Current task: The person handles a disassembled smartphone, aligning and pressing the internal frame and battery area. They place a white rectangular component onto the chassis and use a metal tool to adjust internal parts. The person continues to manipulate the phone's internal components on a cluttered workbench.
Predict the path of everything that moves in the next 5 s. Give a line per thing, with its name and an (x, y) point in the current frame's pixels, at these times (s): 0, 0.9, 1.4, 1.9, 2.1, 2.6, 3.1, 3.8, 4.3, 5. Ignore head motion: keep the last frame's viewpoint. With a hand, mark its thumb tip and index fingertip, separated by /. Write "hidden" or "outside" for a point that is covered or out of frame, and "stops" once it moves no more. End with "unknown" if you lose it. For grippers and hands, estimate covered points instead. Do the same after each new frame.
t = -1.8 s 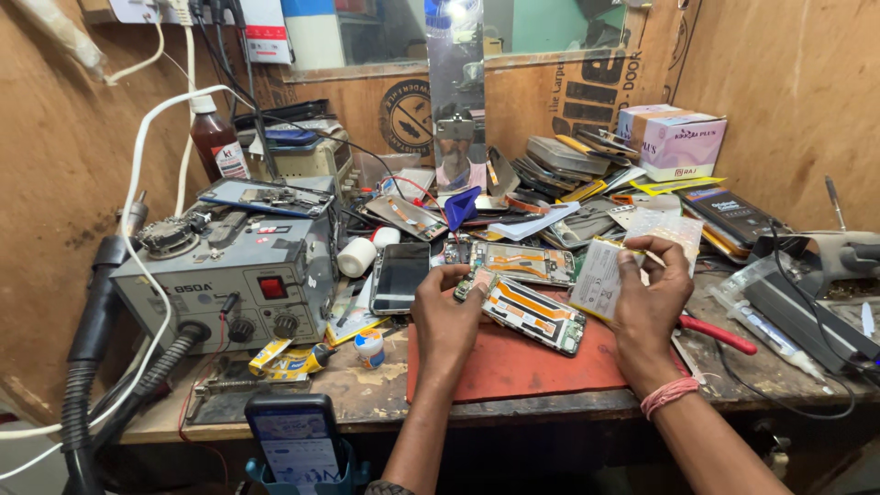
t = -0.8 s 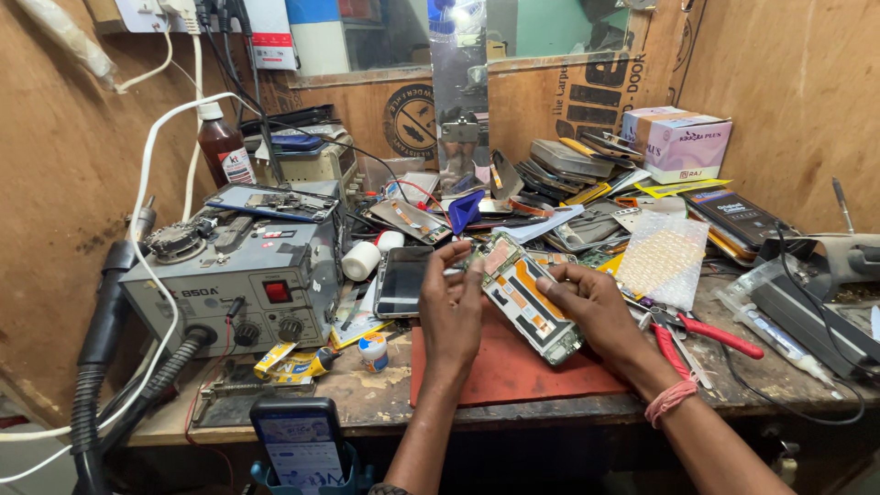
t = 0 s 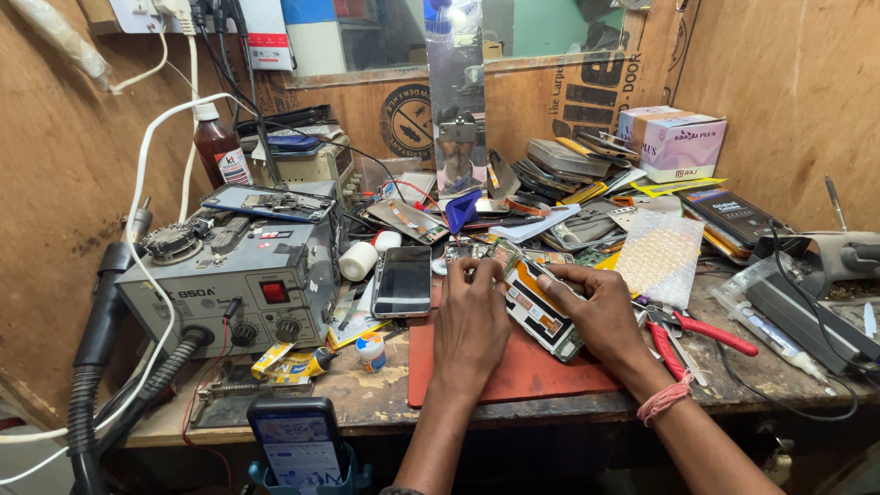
small phone circuit board: (503, 256) (501, 269) (489, 267) (484, 275) (482, 279) (484, 285) stops
left hand: (502, 286)/(498, 274) (498, 296)/(500, 286) (498, 293)/(498, 277) (488, 306)/(490, 284) (480, 297)/(482, 294) (486, 308)/(491, 294) (488, 308)/(491, 301) (500, 311)/(493, 302) stops

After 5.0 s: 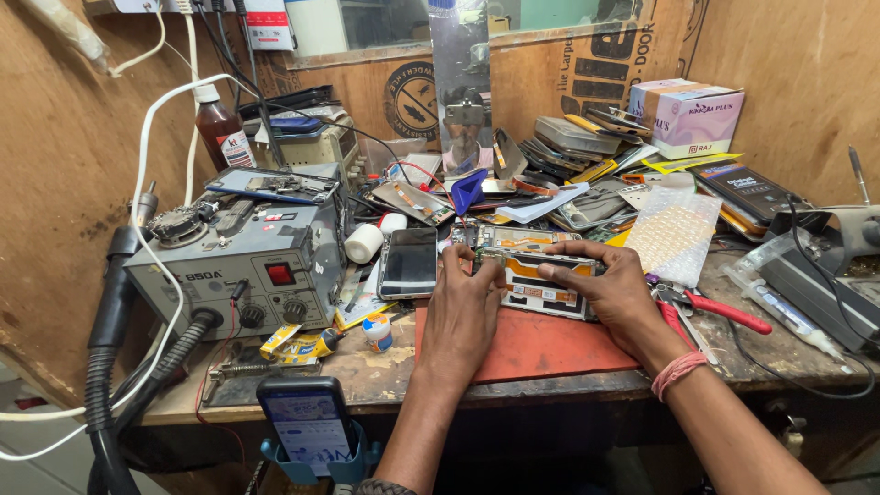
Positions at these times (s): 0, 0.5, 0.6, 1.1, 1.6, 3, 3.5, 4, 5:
smartphone chassis with orange flex cables: (539, 285) (538, 286) (536, 285) (536, 280) (522, 265) (522, 263) (527, 263) (524, 262) (520, 249)
small phone circuit board: (490, 265) (490, 269) (487, 271) (472, 267) (468, 276) (484, 300) stops
left hand: (503, 292)/(498, 278) (497, 291)/(483, 275) (503, 279)/(470, 257) (490, 276)/(458, 245) (478, 271)/(456, 238) (471, 283)/(468, 268) (473, 292)/(454, 253) (488, 282)/(456, 232) (493, 255)/(504, 245)
right hand: (544, 272)/(546, 256) (543, 271)/(542, 258) (542, 271)/(541, 257) (548, 263)/(543, 251) (564, 256)/(552, 236) (566, 261)/(555, 233) (573, 258)/(561, 230) (570, 258)/(555, 235) (556, 265)/(556, 234)

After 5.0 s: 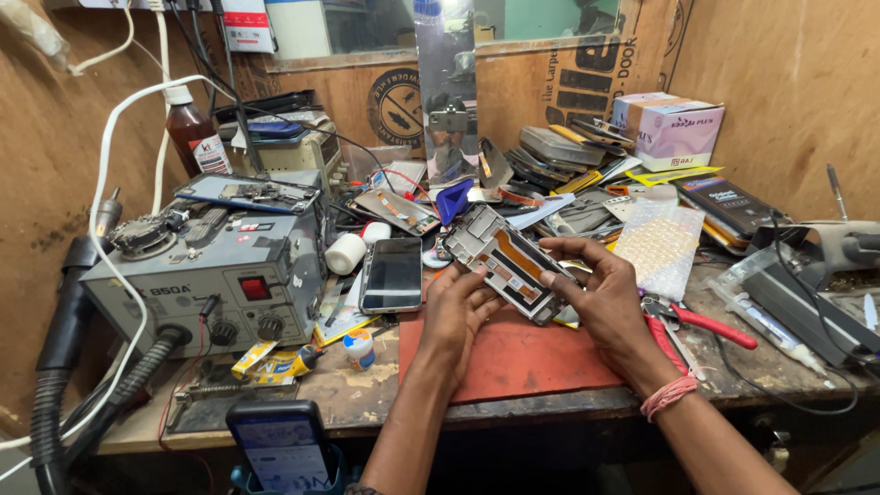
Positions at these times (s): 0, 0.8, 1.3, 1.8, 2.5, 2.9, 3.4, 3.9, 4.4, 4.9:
smartphone chassis with orange flex cables: (506, 263) (473, 268) (464, 268) (468, 271) (464, 284) (472, 281) (491, 286) (505, 274) (499, 281) (505, 299)
white rectangular phone battery: hidden (560, 288) (560, 288) (559, 264) (569, 275) stops
silver metal hand tool: hidden (619, 326) (619, 326) (619, 326) (595, 290) (618, 244) (549, 262) (559, 260) (559, 265) (586, 255)
left hand: (479, 269)/(490, 258) (448, 256)/(454, 255) (431, 254)/(439, 250) (430, 254)/(446, 251) (395, 263)/(456, 239) (424, 252)/(475, 237) (447, 258)/(479, 245) (472, 265)/(504, 253) (468, 259)/(475, 247) (473, 265)/(484, 261)
right hand: (543, 279)/(543, 247) (607, 254)/(612, 253) (538, 303)/(595, 270) (581, 240)/(587, 244) (603, 310)/(624, 318) (627, 260)/(653, 273) (501, 281)/(519, 286) (520, 276)/(524, 284) (507, 289)/(523, 286) (580, 249)/(559, 268)

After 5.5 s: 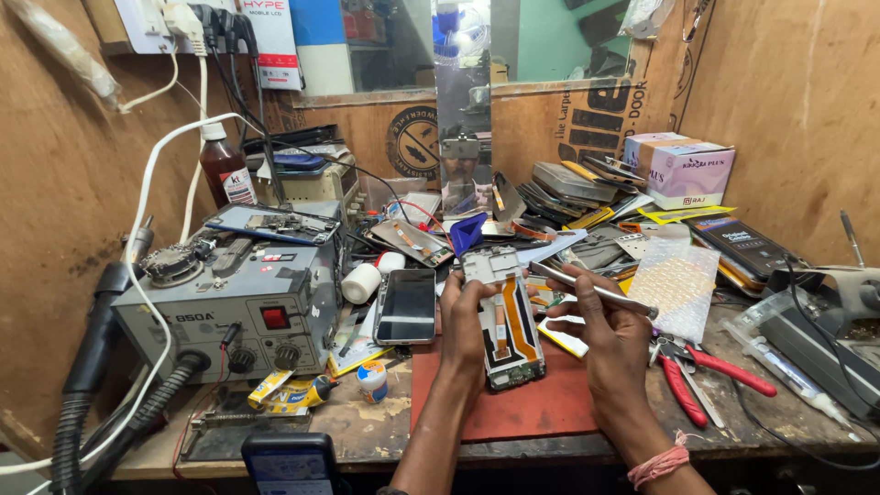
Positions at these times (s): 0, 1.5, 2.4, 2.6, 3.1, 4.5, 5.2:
silver metal hand tool: (597, 292) (529, 277) (525, 250) (519, 260) (568, 297) (541, 302) (557, 276)
left hand: (488, 289)/(490, 274) (494, 276)/(495, 247) (491, 277)/(495, 259) (491, 273)/(496, 255) (495, 272)/(494, 253) (501, 274)/(503, 248) (513, 279)/(510, 259)
right hand: (583, 282)/(566, 267) (492, 278)/(490, 264) (482, 259)/(484, 257) (480, 264)/(482, 253) (524, 284)/(525, 265) (508, 299)/(495, 273) (512, 281)/(502, 262)

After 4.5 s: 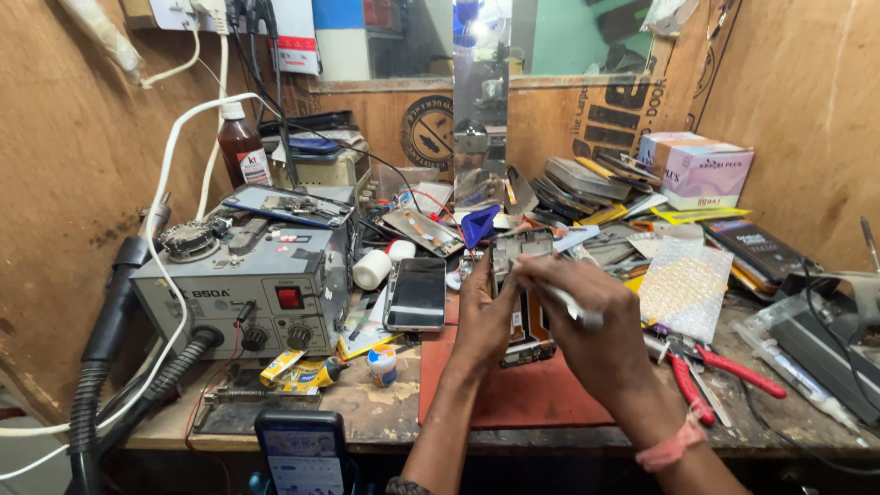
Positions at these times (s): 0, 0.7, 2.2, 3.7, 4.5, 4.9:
silver metal hand tool: (564, 297) (581, 273) (617, 277) (619, 287) (618, 298) (623, 303)
left hand: (524, 267)/(526, 242) (536, 273)/(533, 254) (546, 296)/(536, 255) stops
right hand: (532, 291)/(521, 265) (536, 274)/(528, 254) (565, 263)/(563, 250) (574, 276)/(571, 258) (575, 289)/(576, 267) (576, 293)/(575, 274)

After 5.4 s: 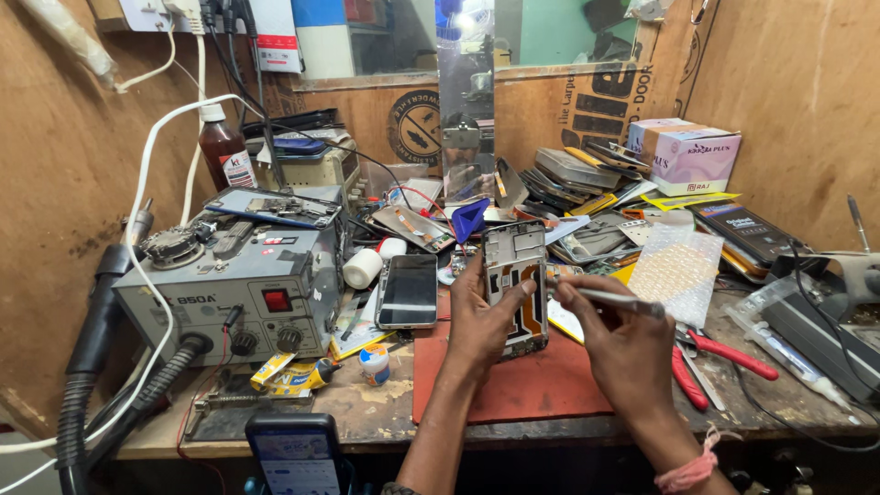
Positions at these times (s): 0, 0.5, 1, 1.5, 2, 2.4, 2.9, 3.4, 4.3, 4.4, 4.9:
right hand: (568, 292)/(567, 279) (566, 280)/(567, 265) (570, 283)/(565, 271) (572, 280)/(570, 261) (575, 281)/(572, 266) (572, 287)/(570, 279) (574, 283)/(570, 269) (581, 280)/(577, 263) (580, 283)/(575, 272) (576, 288)/(573, 281) (573, 296)/(569, 294)

